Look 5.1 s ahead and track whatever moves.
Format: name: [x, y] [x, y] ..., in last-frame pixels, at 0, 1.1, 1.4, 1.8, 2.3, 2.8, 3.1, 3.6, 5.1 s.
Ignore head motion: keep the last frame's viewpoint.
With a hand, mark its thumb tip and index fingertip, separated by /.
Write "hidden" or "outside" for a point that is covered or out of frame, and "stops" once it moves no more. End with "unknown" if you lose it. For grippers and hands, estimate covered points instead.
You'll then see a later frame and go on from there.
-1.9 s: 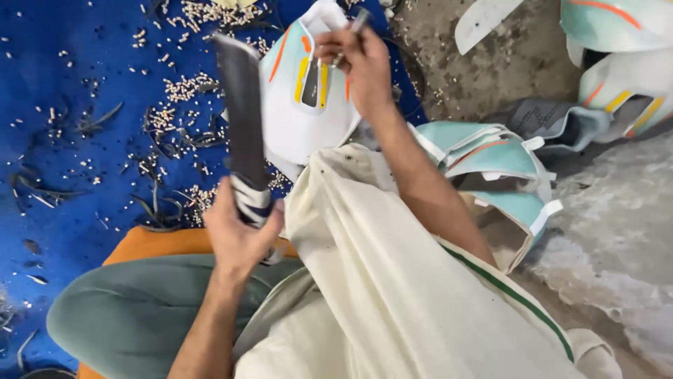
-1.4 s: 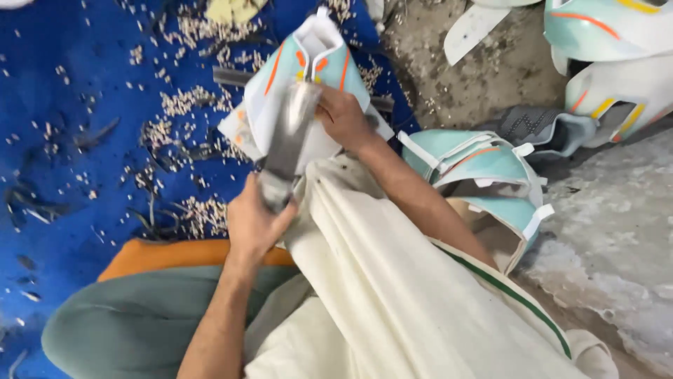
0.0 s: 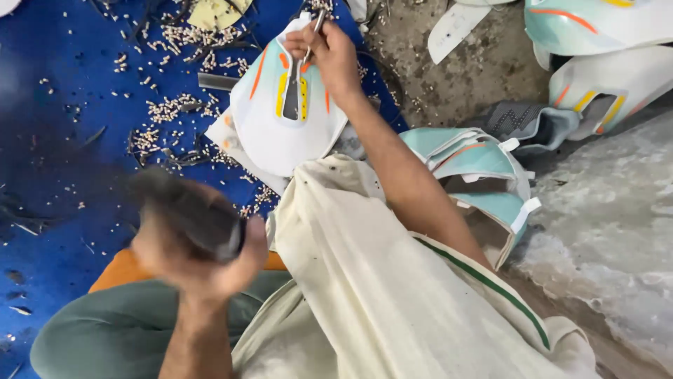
flat metal bar with cloth-wrapped handle: [158, 195] [243, 159] [137, 194] [256, 154] [232, 177] [223, 193] [175, 137] [174, 131] [234, 257]
thin metal hole punch: [313, 37] [351, 27] [289, 85] [283, 90] [276, 97] [285, 78] [297, 38] [301, 28] [447, 161]
white and mint shoe upper: [289, 100] [289, 100] [289, 100] [289, 100] [289, 100] [289, 100] [289, 100] [289, 100] [305, 71]
white and mint shoe upper: [471, 179] [471, 179] [471, 179] [471, 179] [471, 179] [471, 179] [471, 179] [471, 179] [501, 177]
left hand: [261, 212]/[210, 191] [271, 198]/[247, 185] [250, 264]/[210, 238] [270, 201]/[245, 196] [266, 198]/[238, 181] [265, 190]/[229, 172] [258, 190]/[218, 170] [260, 188]/[220, 161] [271, 82]/[236, 50]
right hand: [305, 30]/[299, 36] [344, 25]/[333, 35] [275, 91]/[276, 96] [270, 107]/[266, 101] [271, 92]/[269, 86] [280, 79]/[278, 77] [288, 29]/[285, 37] [293, 20]/[292, 28] [439, 159]/[437, 148]

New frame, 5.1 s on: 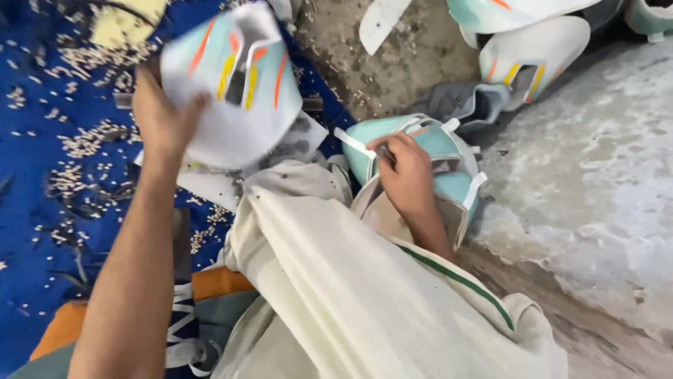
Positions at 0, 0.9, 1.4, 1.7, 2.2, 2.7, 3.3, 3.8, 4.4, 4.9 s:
flat metal bar with cloth-wrapped handle: [181, 290] [181, 290] [181, 290] [181, 290] [181, 290] [188, 268] [179, 254] outside [33, 343] [23, 307]
thin metal hole punch: [386, 156] [265, 205] hidden hidden hidden [249, 99] [240, 143] [243, 87] [240, 73] [240, 60]
white and mint shoe upper: [421, 168] [180, 157] [164, 137] [187, 47] [203, 113] [200, 123] stops
left hand: [198, 102]/[153, 74] [171, 190]/[145, 172] [149, 134]/[126, 108] [166, 101]/[170, 71] [225, 210]/[232, 177] [214, 282]/[175, 263] [232, 238]/[203, 235] [196, 291]/[142, 272] [208, 241]/[172, 240] [206, 227]/[155, 214]
right hand: [378, 155]/[375, 145] [265, 208]/[248, 202] [273, 141]/[260, 116] [265, 42]/[245, 18] [281, 156]/[260, 132] [240, 109]/[237, 105] [241, 144]/[223, 133] [233, 92]/[232, 95] [232, 77]/[230, 77] [231, 61]/[231, 67]

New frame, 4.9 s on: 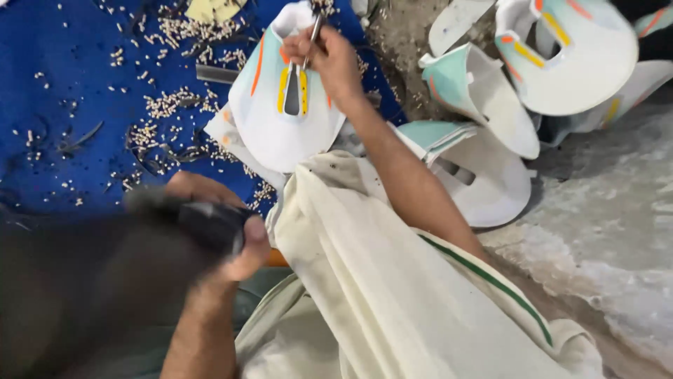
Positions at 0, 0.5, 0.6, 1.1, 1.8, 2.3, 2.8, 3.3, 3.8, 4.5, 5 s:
flat metal bar with cloth-wrapped handle: [131, 242] [171, 185] [161, 292] [124, 215] [138, 235] [241, 172] [251, 165] [249, 148] [254, 141] [172, 144] [211, 209]
thin metal hole punch: [312, 41] [315, 29] [309, 36] [319, 28] [286, 77] [291, 83] [286, 73] hidden hidden [303, 7] [350, 20]
left hand: [266, 199]/[221, 179] [266, 199]/[229, 178] [270, 203]/[238, 188] [263, 212]/[208, 190] [243, 267]/[202, 238] [269, 202]/[241, 193] [271, 190]/[243, 182] [268, 180]/[243, 175] [270, 174]/[247, 166] [246, 174]/[204, 159] [239, 235]/[209, 233]
right hand: [304, 41]/[303, 46] [309, 24]/[305, 28] [298, 40]/[296, 42] [310, 20]/[306, 24] [275, 77]/[276, 77] [281, 83]/[277, 83] [277, 79]/[279, 76] [279, 69]/[278, 64] [285, 52]/[281, 48] [293, 0]/[292, 6] [336, 13]/[327, 15]

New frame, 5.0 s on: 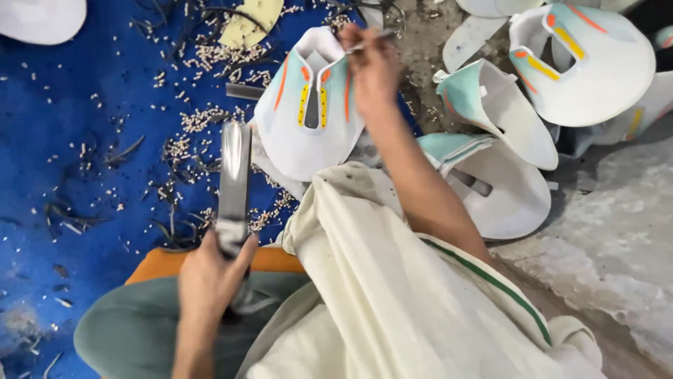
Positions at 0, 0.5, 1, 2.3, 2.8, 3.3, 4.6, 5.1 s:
flat metal bar with cloth-wrapped handle: [232, 211] [252, 190] [270, 171] stops
thin metal hole punch: [368, 42] [372, 87] [239, 196] [285, 230] [285, 225] [282, 224] hidden [283, 209]
white and mint shoe upper: [310, 105] [313, 88] hidden hidden hidden hidden hidden hidden
left hand: [256, 237]/[228, 235] [294, 90]/[261, 71] [237, 179]/[258, 178] [278, 184]/[296, 191] [278, 181]/[297, 189] [277, 183]/[294, 188] [286, 176]/[302, 177] [283, 169]/[298, 175]
right hand: [355, 35]/[348, 37] [370, 79]/[365, 75] [275, 212]/[257, 191] unknown

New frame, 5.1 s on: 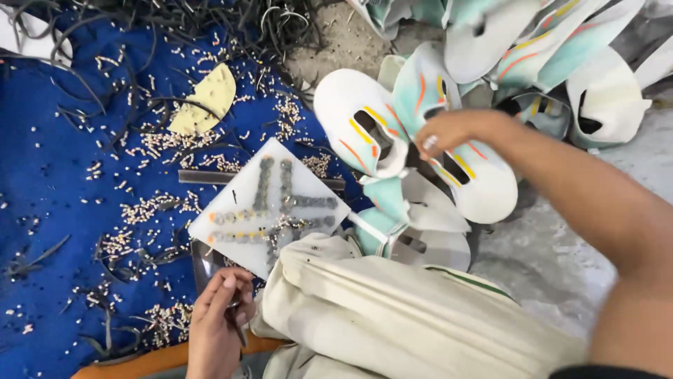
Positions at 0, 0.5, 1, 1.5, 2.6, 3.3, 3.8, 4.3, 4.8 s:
thin metal hole punch: [236, 324] [246, 325] [247, 325] [238, 317] hidden [256, 306] hidden hidden hidden
white and mint shoe upper: [426, 93] [391, 103] [361, 250] stops
white and mint shoe upper: [361, 121] [336, 83] [336, 83] [336, 83] hidden hidden hidden hidden hidden
white and mint shoe upper: hidden hidden hidden [404, 108] [409, 223] stops
white and mint shoe upper: hidden hidden hidden hidden [438, 174] [438, 174] [432, 183] [447, 226] [456, 166]
left hand: [229, 278]/[246, 280] [226, 283]/[246, 282] [219, 288]/[240, 286] [219, 272]/[239, 273] [203, 256]/[230, 249] [229, 259]/[254, 256] [313, 270]/[297, 245] [284, 241]/[279, 218] [282, 214]/[267, 192]
right hand: [429, 158]/[419, 152] [382, 134]/[344, 120] unknown

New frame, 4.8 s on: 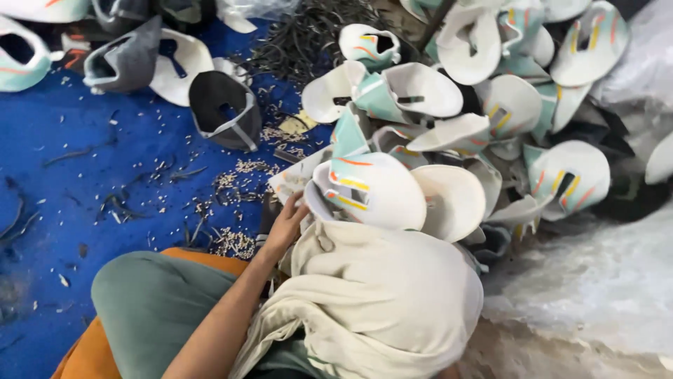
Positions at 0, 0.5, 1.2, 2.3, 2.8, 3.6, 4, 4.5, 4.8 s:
thin metal hole punch: hidden hidden [304, 228] [322, 196] [343, 199] [380, 203] [326, 217] [382, 170] hidden
white and mint shoe upper: [375, 192] [366, 178] [374, 175] [374, 175] [374, 175] [399, 212] [275, 175] [171, 168] [183, 176]
white and mint shoe upper: [450, 202] [507, 166] [408, 121] stops
white and mint shoe upper: [350, 135] [350, 135] [350, 135] [350, 135] [362, 135] [360, 146] [360, 146] [363, 152] [269, 154]
dark grey shoe upper: [224, 109] [224, 109] [224, 109] [224, 109] [214, 166] [238, 153] [225, 149] stops
left hand: [308, 207]/[306, 196] [381, 178]/[376, 151] [275, 257]/[263, 229] [263, 167]/[244, 132] [244, 185]/[238, 172] [266, 205]/[260, 180] [248, 207]/[248, 182] [163, 193]/[144, 181] [238, 186]/[223, 173]
right hand: [449, 223]/[472, 210] [512, 189]/[547, 178] [307, 238]/[302, 240] [319, 203]/[309, 200] [354, 174]/[348, 156] [375, 205]/[373, 193] [315, 221]/[307, 216] [371, 174]/[377, 164] [309, 211]/[298, 199]

